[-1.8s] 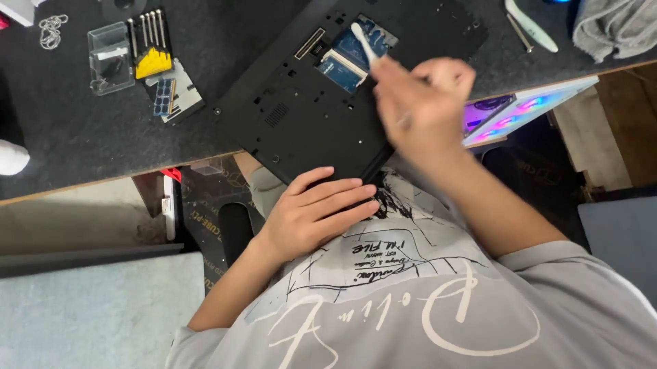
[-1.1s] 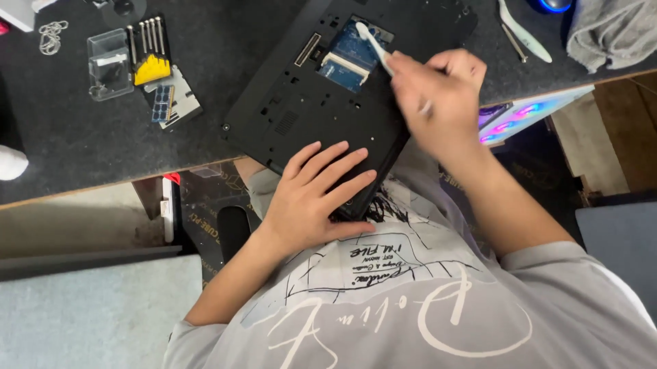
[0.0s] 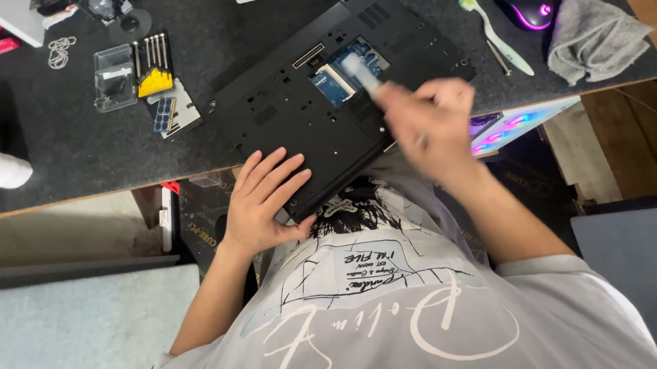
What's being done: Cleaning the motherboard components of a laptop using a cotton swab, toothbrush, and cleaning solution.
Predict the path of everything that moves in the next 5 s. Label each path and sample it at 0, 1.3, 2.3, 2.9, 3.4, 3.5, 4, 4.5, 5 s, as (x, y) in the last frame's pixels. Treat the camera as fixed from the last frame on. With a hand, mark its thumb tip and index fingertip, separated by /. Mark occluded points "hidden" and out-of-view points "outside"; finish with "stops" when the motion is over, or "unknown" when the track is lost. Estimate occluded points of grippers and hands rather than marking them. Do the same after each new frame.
black laptop: (339, 94) (335, 98) (329, 102) (328, 101) stops
white and pink toothbrush: (385, 99) (377, 105) (404, 72) (398, 62) (418, 57) (396, 61) (418, 62) (425, 68) (392, 87)
left hand: (319, 212)/(314, 173) (257, 180)/(278, 167) (261, 184)/(216, 137) (260, 184)/(215, 137) stops
right hand: (388, 116)/(377, 102) (391, 117)/(379, 104) (423, 78)/(423, 63) (421, 65)/(418, 53) (439, 63)/(436, 46) (420, 66)/(418, 53) (435, 69)/(434, 56) (436, 82)/(435, 69) (410, 101)/(418, 94)

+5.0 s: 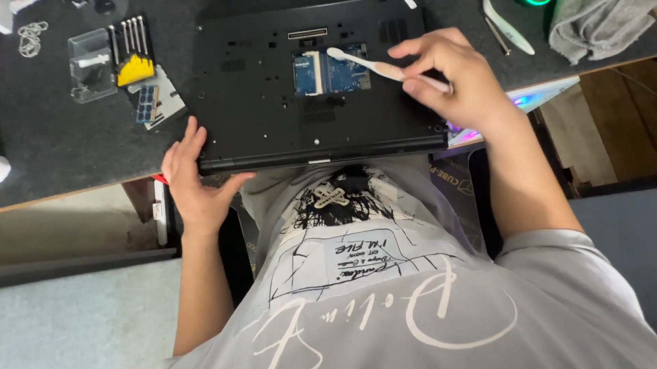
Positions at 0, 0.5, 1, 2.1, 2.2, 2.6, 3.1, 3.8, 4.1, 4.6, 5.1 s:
white and pink toothbrush: (389, 71) (401, 106) (391, 121) (382, 76) (378, 71) (390, 99) (392, 105) (388, 101) (387, 98) (399, 110) (393, 111)
left hand: (255, 174)/(202, 132) (256, 173)/(202, 132) (260, 174)/(204, 132) (283, 183)/(228, 157) stops
right hand: (408, 85)/(416, 78) (413, 119)/(418, 123) (397, 142)/(400, 141) (392, 96)/(380, 83) (391, 98)/(374, 77) (381, 117)/(382, 97) (386, 116)/(383, 107) (385, 116)/(378, 96) (384, 116)/(377, 97) (391, 124)/(382, 104) (386, 124)/(380, 104)

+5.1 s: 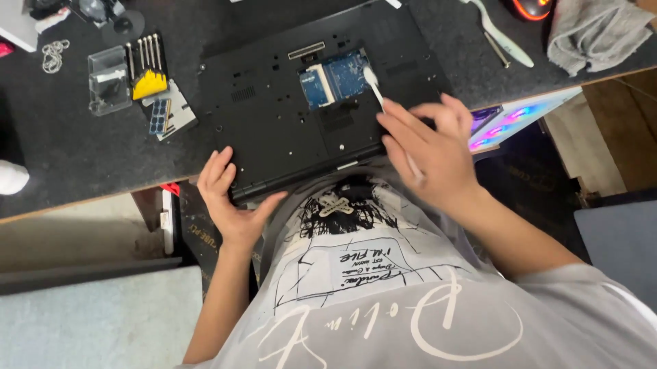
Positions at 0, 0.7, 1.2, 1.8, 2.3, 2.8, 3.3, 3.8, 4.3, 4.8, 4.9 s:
white and pink toothbrush: (392, 121) (399, 123) (373, 112) (363, 113) (380, 95) (367, 98) (372, 93) (385, 90) (409, 93) (427, 86) (449, 69)
left hand: (286, 189)/(232, 164) (286, 190)/(235, 165) (287, 189)/(234, 165) (302, 205)/(262, 187) (300, 205)/(262, 190) (301, 206)/(263, 189) (302, 206)/(265, 190) (301, 208)/(259, 191) (298, 211)/(260, 188) (245, 196)/(220, 169) (226, 185)/(201, 161)
right hand: (386, 133)/(379, 115) (395, 132)/(386, 114) (369, 122)/(363, 104) (361, 118)/(354, 101) (375, 105)/(375, 102) (362, 107)/(360, 102) (367, 103)/(365, 99) (388, 96)/(384, 95) (410, 98)/(404, 90) (424, 111)/(425, 94) (457, 111)/(453, 82)

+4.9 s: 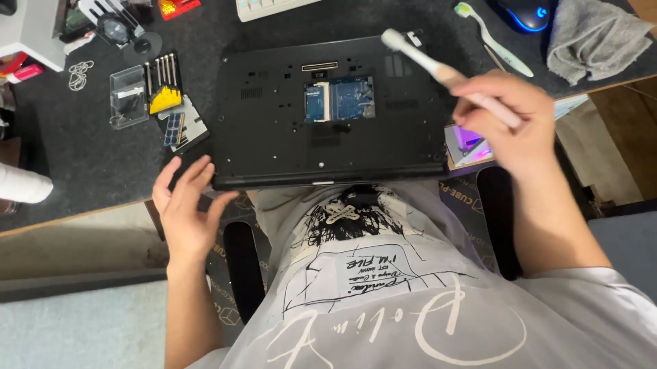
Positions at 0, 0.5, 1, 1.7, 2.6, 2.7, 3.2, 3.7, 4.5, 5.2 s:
white and pink toothbrush: (450, 78) (415, 75) (407, 72) (397, 86) (391, 104) (390, 108) (397, 102) (398, 103) (386, 121) (390, 115)
left hand: (235, 191)/(211, 168) (333, 199)/(320, 156) (288, 168)/(307, 154) (280, 168)/(299, 154) (285, 168)/(300, 153) (285, 167)/(300, 153) (284, 168)/(301, 153) (284, 169)/(301, 154) (296, 175)/(306, 153) (533, 349)/(552, 353)
right hand: (459, 118)/(454, 91) (459, 143)/(413, 88) (411, 92)/(415, 64) (399, 89)/(387, 78) (390, 106)/(385, 102) (388, 110)/(384, 105) (391, 115)/(383, 110) (394, 116)/(386, 112) (387, 121)/(381, 116) (390, 123)/(387, 117)

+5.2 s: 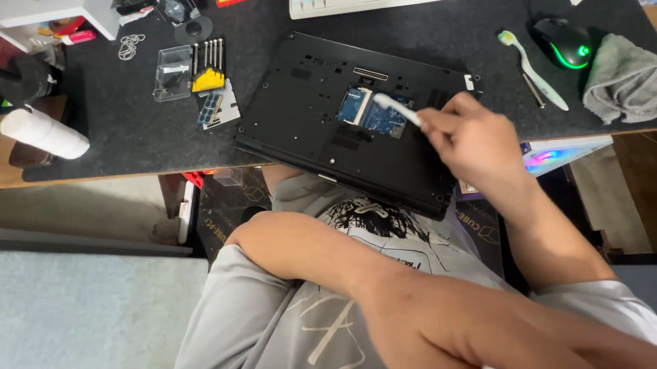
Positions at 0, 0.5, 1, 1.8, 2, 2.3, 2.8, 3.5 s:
black laptop: (359, 120) (359, 120) (359, 120) (370, 114) (376, 112) stops
white and pink toothbrush: (425, 125) (416, 131) (416, 138) (411, 130) (405, 128) (410, 133) (419, 124) (410, 117)
left hand: (567, 349)/(584, 357) outside (449, 310)/(460, 323) (338, 208)/(326, 146) (353, 226)/(361, 190) (366, 220)/(377, 210) (370, 210)/(379, 210) (354, 211)/(355, 200)
right hand: (424, 132)/(421, 126) (413, 136)/(415, 138) (419, 144)/(415, 137) (414, 133)/(410, 127) (410, 127)/(408, 118) (412, 134)/(412, 138) (420, 129)/(418, 127) (412, 120)/(407, 117)

